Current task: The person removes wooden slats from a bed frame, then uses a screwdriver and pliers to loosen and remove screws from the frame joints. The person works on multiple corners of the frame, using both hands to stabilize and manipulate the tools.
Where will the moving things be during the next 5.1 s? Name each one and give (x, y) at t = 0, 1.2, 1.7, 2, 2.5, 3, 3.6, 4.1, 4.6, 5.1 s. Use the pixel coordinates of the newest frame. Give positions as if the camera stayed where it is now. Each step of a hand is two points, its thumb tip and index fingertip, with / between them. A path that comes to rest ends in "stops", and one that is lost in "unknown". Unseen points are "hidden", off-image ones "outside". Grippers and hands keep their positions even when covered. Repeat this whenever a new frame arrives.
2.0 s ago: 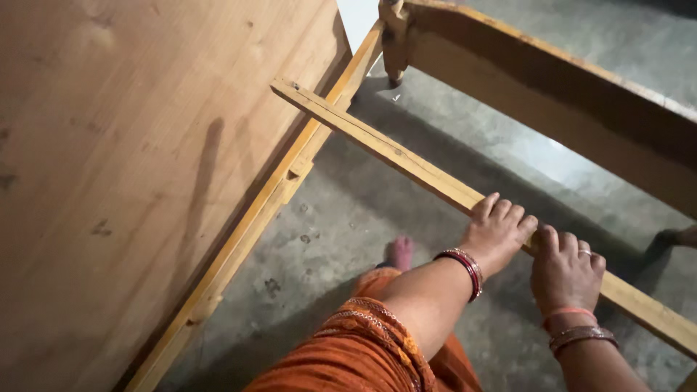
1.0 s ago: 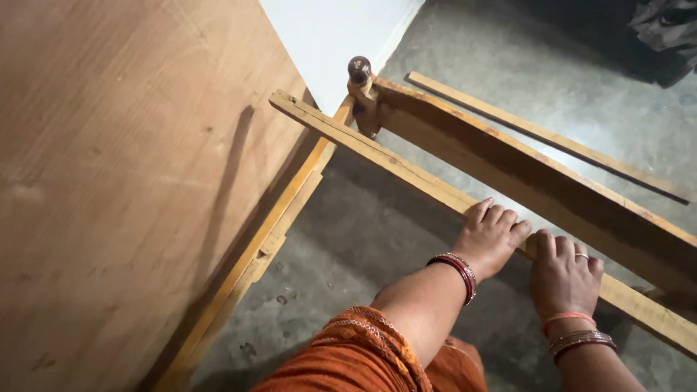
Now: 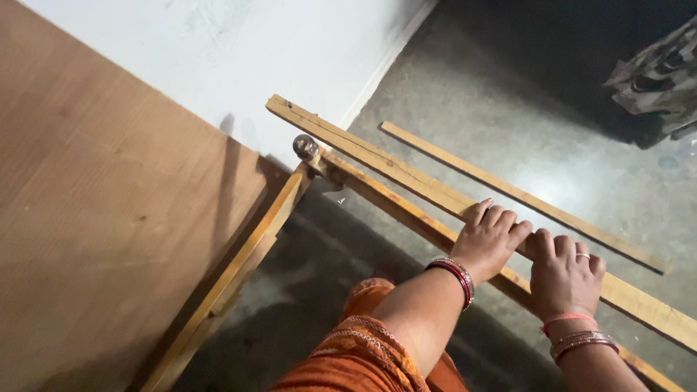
long wooden slat: (525, 242) (499, 221) (489, 229) (494, 229) (501, 230) (502, 223) (487, 199) stops
left hand: (507, 241)/(525, 226) (485, 209)/(494, 200) (478, 214)/(485, 206) (478, 219)/(485, 209) (479, 216)/(488, 208) (480, 209)/(484, 197) (486, 210)/(494, 188) (498, 215)/(518, 188) (528, 245)/(555, 213) (535, 292)/(568, 257)
right hand: (545, 258)/(541, 236) (506, 227)/(506, 211) (499, 233)/(501, 218) (495, 235)/(500, 216) (500, 232)/(496, 210) (499, 226)/(500, 203) (492, 225)/(507, 198) (510, 220)/(525, 192) (549, 252)/(570, 219) (569, 301)/(603, 271)

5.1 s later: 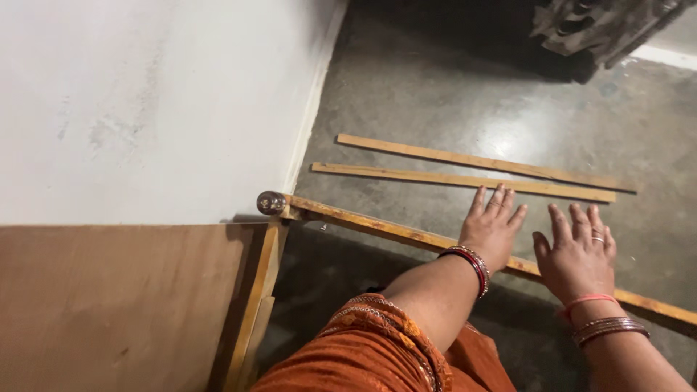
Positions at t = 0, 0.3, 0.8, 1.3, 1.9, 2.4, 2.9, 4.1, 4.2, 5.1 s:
left hand: (508, 237)/(525, 202) (515, 250)/(538, 217) (550, 301)/(581, 264) outside outside outside outside outside outside outside
right hand: (536, 236)/(554, 205) (547, 260)/(565, 229) (590, 328)/(618, 293) outside outside outside outside outside outside outside

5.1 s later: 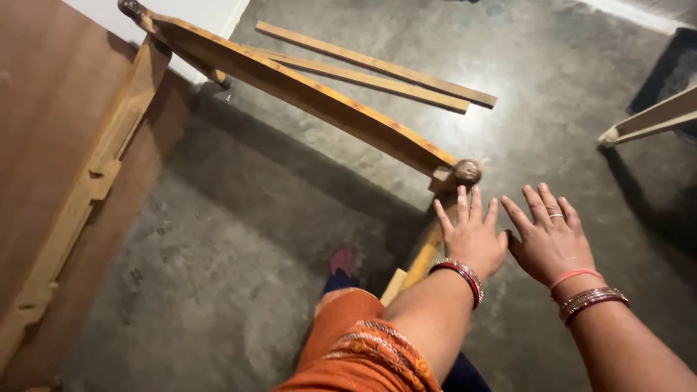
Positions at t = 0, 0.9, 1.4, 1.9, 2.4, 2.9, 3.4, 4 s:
left hand: (503, 235)/(492, 198) (645, 175)/(621, 145) (633, 182)/(643, 140) outside outside outside outside outside
right hand: (510, 236)/(507, 198) (650, 205)/(655, 166) (669, 185)/(686, 146) outside outside outside outside outside

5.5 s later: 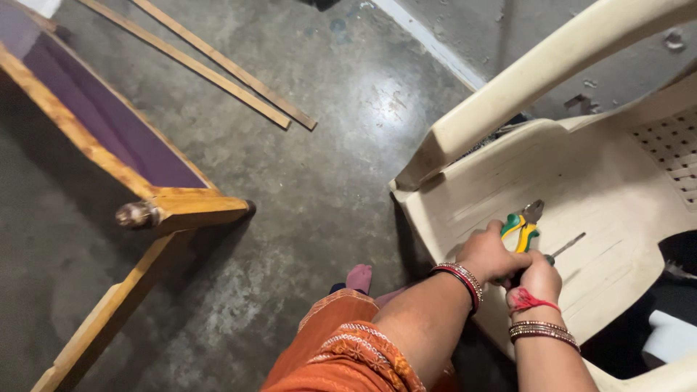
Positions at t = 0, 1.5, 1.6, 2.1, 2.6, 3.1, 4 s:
green and yellow pliers: (523, 226) (73, 192) (30, 186) outside outside outside outside
green-handled screwdriver: (552, 256) (162, 191) (131, 182) (54, 111) outside outside outside
left hand: (535, 260)/(500, 223) (251, 198)/(226, 175) (219, 194)/(187, 168) (137, 152)/(110, 131) (61, 118)/(22, 103) outside outside
right hand: (532, 250)/(524, 253) (297, 187)/(305, 179) (279, 183)/(288, 168) (206, 138)/(216, 127) (123, 120)/(136, 114) (57, 115)/(68, 112) (46, 86)/(62, 86)

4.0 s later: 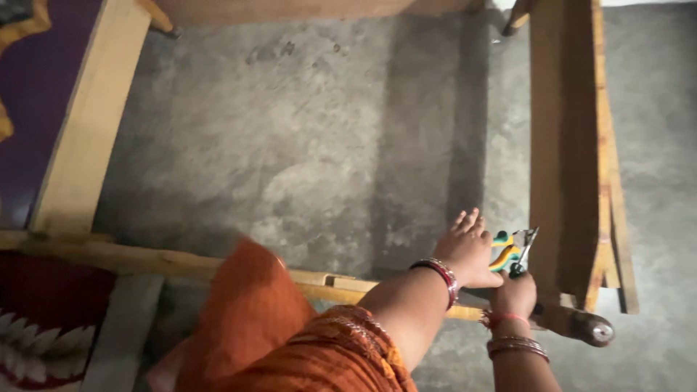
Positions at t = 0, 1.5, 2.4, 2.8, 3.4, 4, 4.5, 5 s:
green and yellow pliers: (505, 248) (503, 185) (549, 111) (556, 84) (554, 72) (548, 59) (538, 57) (543, 49)
green-handled screwdriver: (523, 259) (520, 207) (552, 133) (558, 113) (567, 97) (570, 79) (548, 67) (554, 54)
left hand: (500, 279)/(483, 230) (481, 202)/(492, 162) (532, 132)/(532, 104) (542, 106)/(539, 78) (543, 94)/(536, 65) (536, 81)/(531, 54) (519, 65)/(521, 51) (524, 70)/(529, 46)
right hand: (501, 270)/(508, 273) (504, 217)/(524, 213) (540, 147)/(556, 137) (545, 123)/(558, 119) (549, 105)/(554, 108) (549, 83)/(542, 84) (530, 68)/(525, 72) (538, 53)/(537, 53)

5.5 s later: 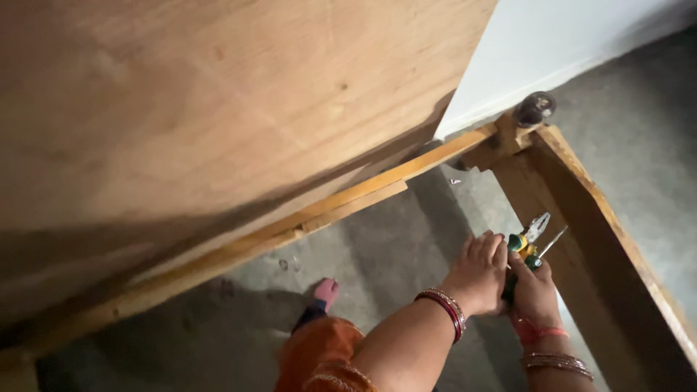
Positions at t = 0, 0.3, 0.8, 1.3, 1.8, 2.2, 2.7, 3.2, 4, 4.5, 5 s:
green and yellow pliers: (524, 245) (524, 257) (497, 256) (492, 254) (486, 240) (485, 247) (482, 234) (485, 236) (481, 226) (460, 215) (459, 226)
green-handled screwdriver: (541, 256) (541, 269) (513, 265) (509, 261) (500, 249) (498, 255) (499, 243) (497, 247) (501, 239) (479, 223) (479, 232)
left hand: (506, 295)/(501, 237) (498, 299)/(502, 250) (468, 263)/(479, 246) (465, 244)/(480, 235) (456, 236)/(471, 228) (463, 233)/(472, 223) (493, 243)/(476, 221) (459, 204)/(468, 174) (441, 177)/(451, 159) (442, 183)/(453, 154) (439, 183)/(452, 152)
right hand: (517, 254)/(513, 248) (514, 262)/(509, 255) (487, 255)/(483, 250) (487, 254)/(496, 253) (479, 243)/(491, 242) (476, 247)/(488, 250) (479, 244)/(486, 238) (478, 244)/(493, 238) (478, 233)/(494, 232) (460, 221)/(471, 216) (461, 230)/(464, 224)

